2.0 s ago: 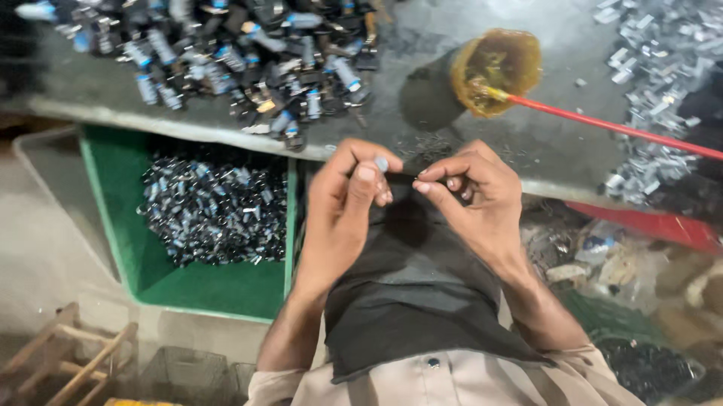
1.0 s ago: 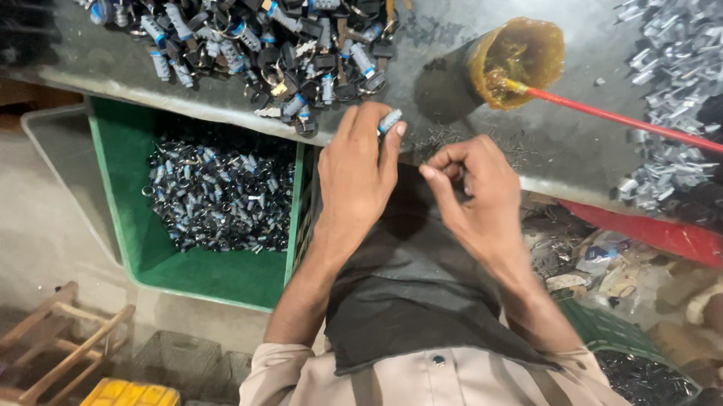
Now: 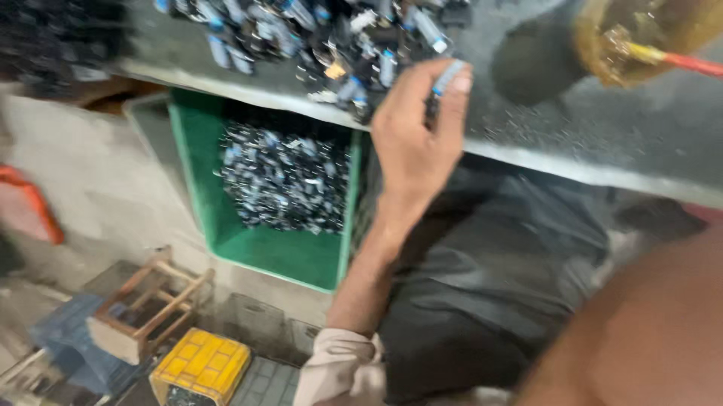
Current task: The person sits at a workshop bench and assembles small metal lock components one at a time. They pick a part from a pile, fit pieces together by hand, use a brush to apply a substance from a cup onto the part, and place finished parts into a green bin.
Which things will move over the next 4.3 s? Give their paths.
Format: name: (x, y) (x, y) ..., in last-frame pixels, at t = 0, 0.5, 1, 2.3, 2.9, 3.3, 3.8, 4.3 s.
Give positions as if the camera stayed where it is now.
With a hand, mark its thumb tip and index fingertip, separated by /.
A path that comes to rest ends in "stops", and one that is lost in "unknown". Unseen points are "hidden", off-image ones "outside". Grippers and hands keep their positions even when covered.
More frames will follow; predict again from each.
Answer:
red-handled brush: (683, 62) (683, 62) (683, 62) (683, 62) outside outside stops
grey-blue lock cylinder with keys: (446, 79) (455, 71) (446, 77) (512, 193) (568, 77) (418, 185) hidden hidden
grey-blue lock cylinder with keys: (428, 29) (428, 29) (428, 29) (428, 29) (428, 29) (428, 29) (416, 80) (401, 146)
left hand: (474, 70)/(463, 66) (468, 77)/(459, 70) (460, 79)/(456, 70) (492, 198)/(514, 178) (524, 99)/(550, 93) (424, 183)/(433, 155) (424, 36)/(432, 14) (409, 165)/(411, 138)
right hand: (348, 388)/(341, 359) (359, 367)/(348, 331) (340, 373)/(327, 337) (562, 196)/(613, 133) outside (567, 169)/(567, 136) (464, 158)/(461, 108) (496, 167)/(506, 161)

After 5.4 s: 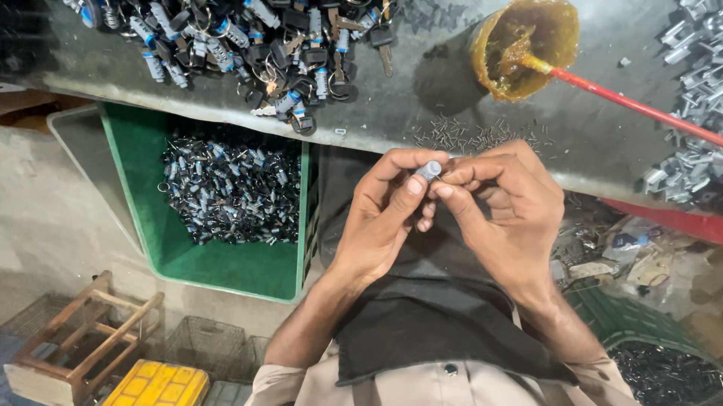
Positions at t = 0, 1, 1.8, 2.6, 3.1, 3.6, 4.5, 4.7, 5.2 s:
red-handled brush: (633, 105) (633, 105) (645, 67) (634, 93) (634, 93) (634, 93) (634, 93) (634, 93) (651, 104)
grey-blue lock cylinder with keys: (427, 173) (449, 171) (482, 110) hidden hidden hidden hidden hidden hidden
grey-blue lock cylinder with keys: (366, 23) (366, 23) (366, 23) (338, 60) (314, 92) (395, 170) (423, 160) (425, 165) (470, 133)
left hand: (419, 180)/(437, 160) (431, 187)/(450, 162) (448, 124)/(471, 119) (357, 37)/(353, 5) (311, 65)/(324, 81) (429, 175)/(425, 173) (415, 174)/(424, 152) (418, 178)/(428, 157) (442, 147)/(450, 129)
right hand: (445, 185)/(455, 175) (539, 157)/(597, 112) (662, 77)/(635, 75) (417, 162)/(422, 113) (437, 168)/(437, 158) (443, 181)/(455, 170) (437, 171)/(451, 165) (442, 173)/(454, 165) (629, 101)/(654, 93)

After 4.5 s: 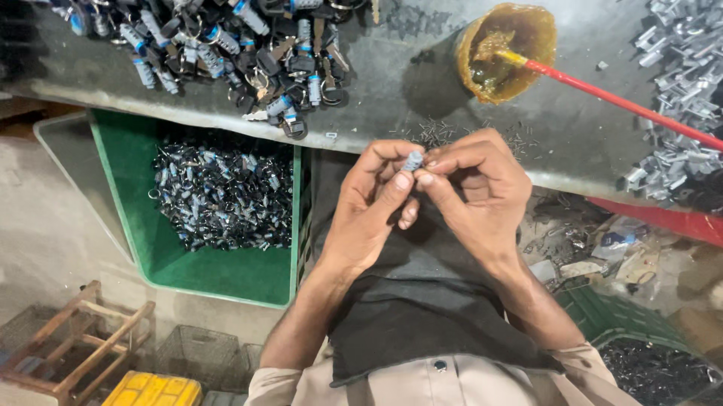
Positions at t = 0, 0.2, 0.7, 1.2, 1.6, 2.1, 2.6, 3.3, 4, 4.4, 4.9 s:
red-handled brush: (616, 100) (616, 100) (626, 105) (652, 109) (624, 105) stops
grey-blue lock cylinder with keys: (412, 162) (415, 167) (457, 135) (467, 96) hidden hidden hidden hidden hidden hidden hidden
grey-blue lock cylinder with keys: hidden hidden outside outside outside (295, 2) (281, 4) (381, 146) (430, 174) (424, 176) (432, 186)
left hand: (405, 176)/(414, 154) (408, 179)/(418, 160) (430, 149)/(438, 132) (434, 107)/(454, 106) (267, 202)/(263, 190) (318, 42)/(306, 23) (283, 22)/outside (380, 160)/(386, 131) (423, 188)/(433, 169) (413, 188)/(427, 170) (421, 188)/(442, 175)
right hand: (427, 172)/(440, 167) (432, 175)/(443, 166) (607, 103)/(630, 95) (657, 107)/(656, 103) (445, 178)/(443, 154) (400, 165)/(391, 136) (423, 165)/(431, 162) (425, 163)/(429, 153) (441, 185)/(453, 178) (436, 189)/(446, 181) (442, 193)/(467, 164)

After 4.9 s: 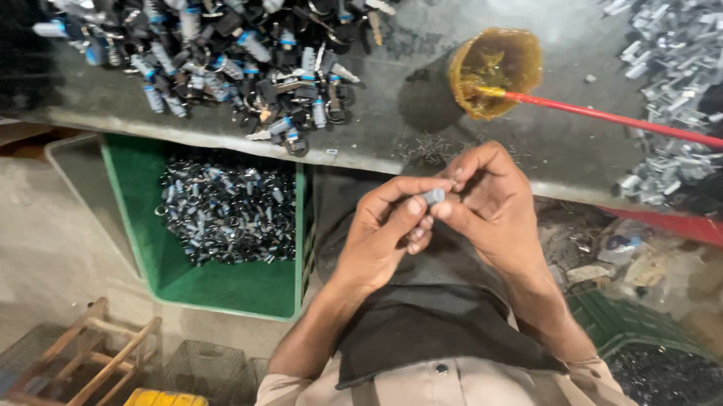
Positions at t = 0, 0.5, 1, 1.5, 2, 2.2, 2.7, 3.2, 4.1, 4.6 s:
red-handled brush: (604, 117) (632, 129) (592, 122) stops
grey-blue lock cylinder with keys: (432, 197) (452, 117) (427, 157) hidden hidden hidden hidden hidden hidden hidden
grey-blue lock cylinder with keys: hidden hidden hidden hidden (353, 97) (353, 97) (353, 97) (362, 153) (370, 209) (368, 201)
left hand: (421, 200)/(441, 186) (432, 132)/(445, 122) (392, 166)/(421, 159) (253, 184)/(235, 159) (345, 153)/(337, 130) (392, 186)/(394, 179) (396, 158)/(388, 162) (366, 127)/(353, 104) (395, 200)/(377, 194) (391, 186)/(378, 188)
right hand: (442, 204)/(465, 176) (645, 123)/(649, 114) (560, 134)/(551, 120) (428, 158)/(427, 131) (391, 179)/(384, 162) (408, 190)/(413, 178) (410, 172)/(416, 159) (413, 205)/(423, 205) (451, 148)/(452, 120) (454, 151)/(456, 126)

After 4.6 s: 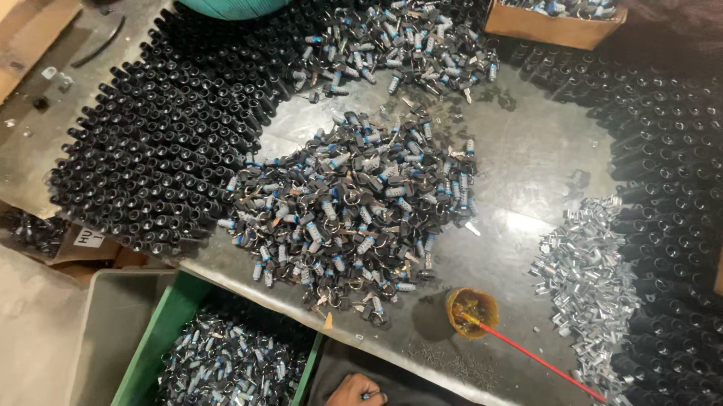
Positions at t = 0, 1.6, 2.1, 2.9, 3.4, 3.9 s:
grey-blue lock cylinder with keys: (366, 396) hidden hidden (443, 381) (411, 400) (413, 400)
left hand: (390, 385)/(378, 384) outside outside (413, 384)/(425, 360) outside/(413, 393) outside/(417, 395)
right hand: (448, 365)/(450, 344) (445, 366)/(451, 359) (430, 356)/(437, 352) (457, 394)/(460, 395) outside/(431, 405) outside/(436, 404)

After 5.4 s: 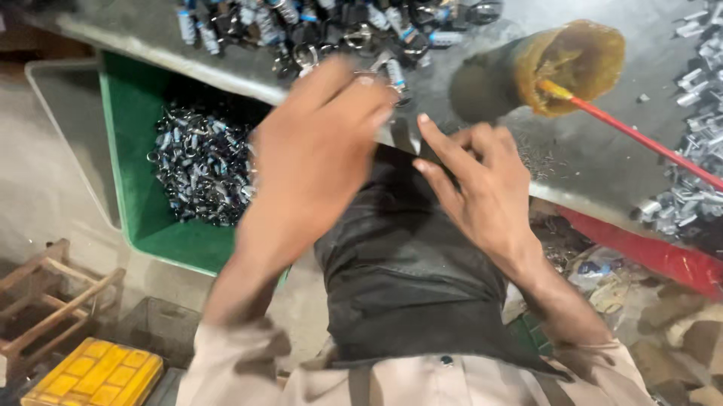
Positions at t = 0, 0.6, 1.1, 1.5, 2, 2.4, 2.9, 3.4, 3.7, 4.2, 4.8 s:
red-handled brush: (638, 138) (638, 138) (638, 138) (638, 138) (656, 146) (660, 148) (646, 136) stops
grey-blue lock cylinder with keys: (444, 38) (441, 44) (443, 172) (450, 181) (485, 153) (497, 105) hidden hidden hidden hidden hidden
grey-blue lock cylinder with keys: (395, 74) (395, 74) (395, 74) (395, 74) (395, 74) (395, 74) (395, 74) (342, 130) (422, 170) (428, 167) (452, 184)
left hand: (369, 128)/(370, 107) (426, 52)/(427, 31) (437, 179)/(451, 166) (436, 189)/(452, 176) (458, 160)/(471, 148) (461, 116)/(487, 113) (322, 168)/(312, 149) (349, 152)/(359, 136) (408, 179)/(419, 171) (420, 181)/(432, 163) (428, 194)/(444, 179)
right hand: (423, 172)/(423, 132) (425, 175)/(429, 169) (465, 189)/(480, 187) (461, 198)/(473, 190) (625, 171)/(657, 155) (693, 161)/(681, 159) (484, 180)/(491, 150) (419, 170)/(413, 140) (438, 191)/(453, 181) (434, 195)/(451, 187) (490, 198)/(533, 154)

